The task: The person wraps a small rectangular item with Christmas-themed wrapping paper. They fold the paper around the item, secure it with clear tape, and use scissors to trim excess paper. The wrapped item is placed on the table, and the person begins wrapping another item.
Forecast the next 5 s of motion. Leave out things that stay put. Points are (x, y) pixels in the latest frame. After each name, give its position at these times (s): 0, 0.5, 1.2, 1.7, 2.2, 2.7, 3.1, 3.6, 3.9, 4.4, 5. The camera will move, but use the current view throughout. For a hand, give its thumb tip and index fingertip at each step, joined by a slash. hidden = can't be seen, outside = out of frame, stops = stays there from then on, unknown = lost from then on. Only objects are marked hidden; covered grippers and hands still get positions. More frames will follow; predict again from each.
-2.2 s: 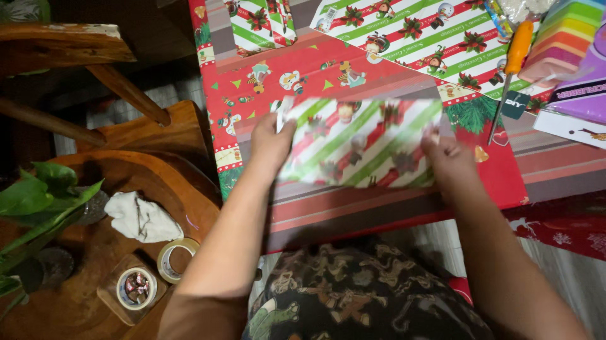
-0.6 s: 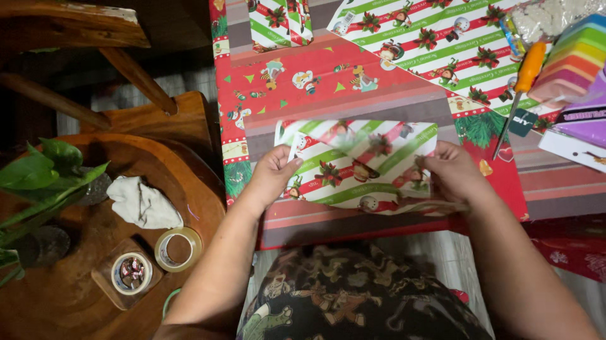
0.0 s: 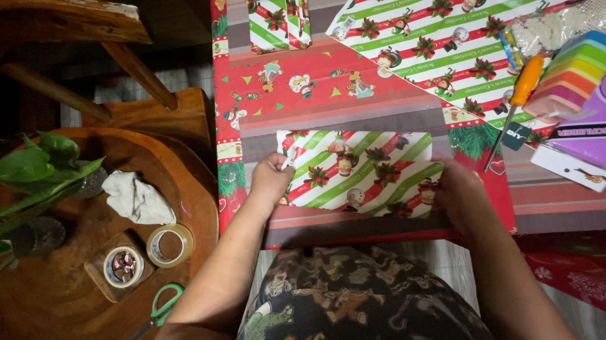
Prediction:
small folded sheet of striped Christmas wrapping paper: (359, 172) (354, 173) (347, 171) (348, 171) (350, 171) (351, 172) (349, 170) (348, 171) (347, 171) (346, 173) (353, 176)
left hand: (293, 168)/(292, 166) (284, 176)/(283, 172) (284, 188)/(272, 170) (343, 222)/(343, 187) (350, 222)/(343, 185) (348, 207)/(334, 170) (349, 210)/(331, 170) (349, 209)/(330, 169) (347, 211)/(329, 169) (391, 219)/(387, 183) (311, 207)/(284, 173)
right hand: (428, 193)/(423, 168) (421, 188)/(429, 201) (409, 179)/(421, 185) (410, 185)/(422, 192) (411, 186)/(423, 193) (413, 184)/(424, 193) (413, 185)/(425, 192) (366, 193)/(372, 173) (347, 229)/(356, 189) (386, 216)/(396, 178) (398, 207)/(417, 174)

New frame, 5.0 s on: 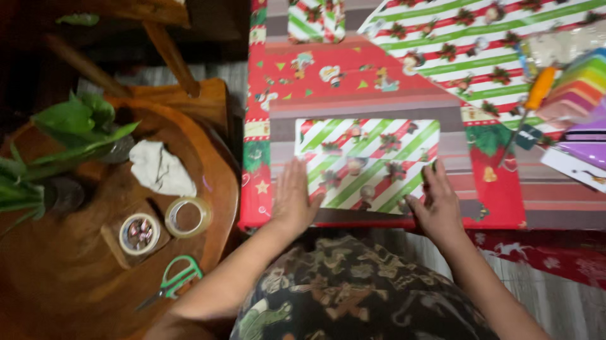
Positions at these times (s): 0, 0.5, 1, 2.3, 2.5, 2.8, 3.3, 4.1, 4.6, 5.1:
small folded sheet of striped Christmas wrapping paper: (365, 165) (358, 165) (352, 170) (370, 168) (367, 166) stops
left hand: (322, 194)/(299, 158) (299, 160)/(288, 154) (288, 157)/(290, 157) (306, 175)/(303, 178) (307, 175)/(299, 180) (307, 177)/(298, 180) (298, 182)/(292, 180) (300, 172)/(282, 152) (298, 168)/(289, 174) (299, 177)/(292, 146)
right hand: (408, 198)/(428, 166) (423, 162)/(427, 155) (421, 157)/(421, 151) (428, 162)/(431, 163) (430, 161)/(434, 163) (429, 161)/(435, 163) (429, 172)/(440, 174) (428, 162)/(430, 165) (423, 160)/(428, 165) (425, 160)/(437, 159)

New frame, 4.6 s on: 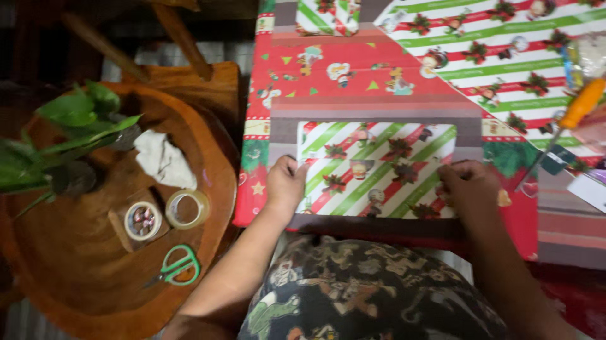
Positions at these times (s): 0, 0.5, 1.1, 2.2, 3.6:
left hand: (307, 166)/(297, 171) (306, 176)/(301, 143) (377, 169)/(366, 130) (402, 178)/(413, 146) (407, 194)/(404, 159)
right hand: (441, 169)/(446, 174) (443, 169)/(457, 169) (442, 170)/(454, 171) (408, 161)/(426, 129) (411, 151)/(437, 124)

